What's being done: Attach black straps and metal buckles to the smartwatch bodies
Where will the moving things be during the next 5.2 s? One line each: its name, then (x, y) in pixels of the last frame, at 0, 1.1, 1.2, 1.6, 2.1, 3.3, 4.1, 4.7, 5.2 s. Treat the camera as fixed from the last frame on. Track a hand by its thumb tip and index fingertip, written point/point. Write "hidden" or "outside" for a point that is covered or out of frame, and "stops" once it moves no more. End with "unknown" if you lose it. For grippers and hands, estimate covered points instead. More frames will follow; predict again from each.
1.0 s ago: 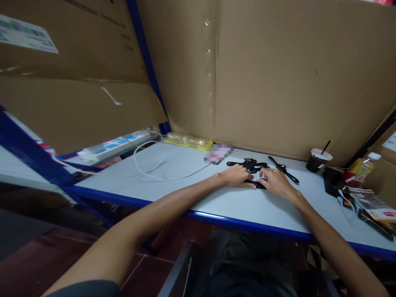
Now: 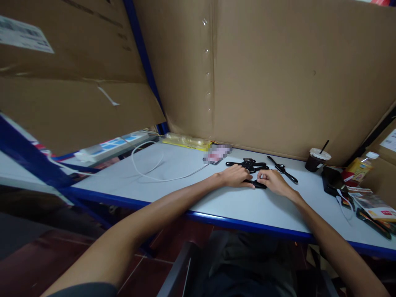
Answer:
small clear plastic watch cover: hidden hidden hidden hidden hidden hidden hidden (262, 181) (277, 169)
right hand: (258, 181)/(258, 182) (258, 181)/(257, 183) (259, 181)/(258, 179) (258, 182)/(258, 183) (260, 181)/(258, 182) (260, 181)/(259, 181) (260, 183)/(260, 180) (260, 176)/(268, 180) (281, 161)/(282, 167)

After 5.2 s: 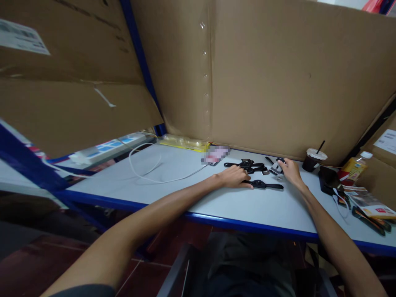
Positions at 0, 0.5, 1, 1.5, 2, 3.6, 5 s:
black smartwatch with strap: (259, 184) (258, 184) (259, 184) (258, 184) (259, 184) (247, 170) hidden
black smartwatch with strap: (280, 167) (280, 167) (280, 167) (280, 167) (280, 167) hidden (267, 177)
small clear plastic watch cover: (275, 169) (274, 174) (273, 177) stops
left hand: (253, 188)/(243, 184) (253, 188)/(244, 183) (253, 188)/(243, 183) (253, 187)/(243, 183) (253, 188)/(243, 183) (243, 175)/(232, 172) (248, 167)/(240, 169)
right hand: (278, 161)/(280, 167) (274, 165)/(275, 171) (272, 166)/(273, 174) (274, 165)/(276, 172) (283, 172)/(284, 172) unknown

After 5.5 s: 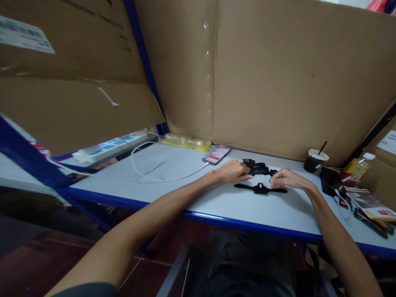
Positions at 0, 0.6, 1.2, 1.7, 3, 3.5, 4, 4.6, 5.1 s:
left hand: (251, 177)/(242, 177) (254, 185)/(243, 183) stops
right hand: (269, 183)/(274, 189) (275, 170)/(272, 171) (271, 171)/(268, 174) (273, 169)/(270, 172) (280, 171)/(276, 173) (261, 161)/(259, 163) (250, 161)/(250, 159) (271, 162)/(273, 163) (281, 171)/(280, 172)

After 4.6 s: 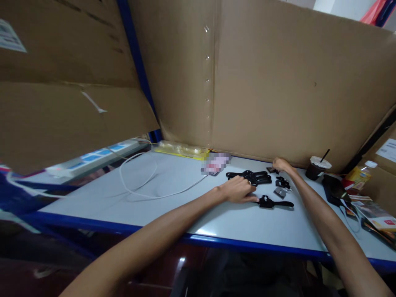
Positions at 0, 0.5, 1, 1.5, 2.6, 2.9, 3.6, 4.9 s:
right hand: (273, 170)/(274, 170) (283, 179)/(281, 179) (275, 186)/(278, 192) (281, 192)/(283, 194) (282, 173)/(285, 181) (262, 194)/(273, 199) (267, 196)/(271, 200) (274, 192)/(267, 197)

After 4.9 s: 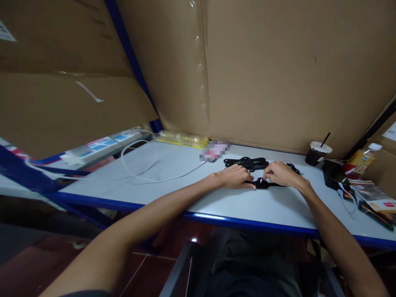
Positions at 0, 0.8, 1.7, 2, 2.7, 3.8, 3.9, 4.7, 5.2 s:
right hand: (270, 176)/(263, 182) (267, 179)/(259, 186) (268, 178)/(258, 182) (269, 180)/(265, 186) (262, 182)/(258, 183) (260, 181)/(260, 180) (259, 181)/(260, 180) (259, 180)/(259, 180) (263, 180)/(257, 179)

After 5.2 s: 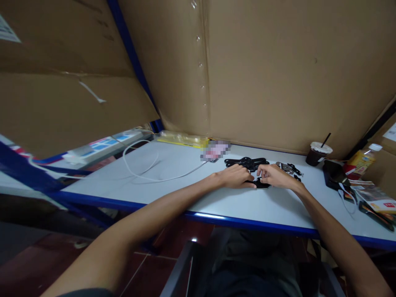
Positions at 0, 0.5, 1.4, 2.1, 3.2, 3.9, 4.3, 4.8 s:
black smartwatch with strap: (261, 184) (261, 185) (262, 183) (256, 182) (259, 184) (248, 172) (248, 173) (247, 169)
small clear plastic watch cover: hidden hidden (261, 180) (256, 181) (261, 174) (277, 160) (284, 155) (287, 155)
left hand: (255, 187)/(246, 185) (255, 187)/(247, 185) (255, 187)/(247, 184) (249, 185)/(240, 183) (250, 186)/(242, 185) (240, 175)/(237, 174) (246, 165)/(246, 159) (260, 173)/(256, 161)
right hand: (263, 180)/(258, 179) (261, 183)/(259, 184) (263, 179)/(263, 178) (283, 174)/(280, 173) (261, 171)/(263, 172) (278, 156)/(279, 159) (285, 153)/(285, 156) (289, 152)/(289, 156)

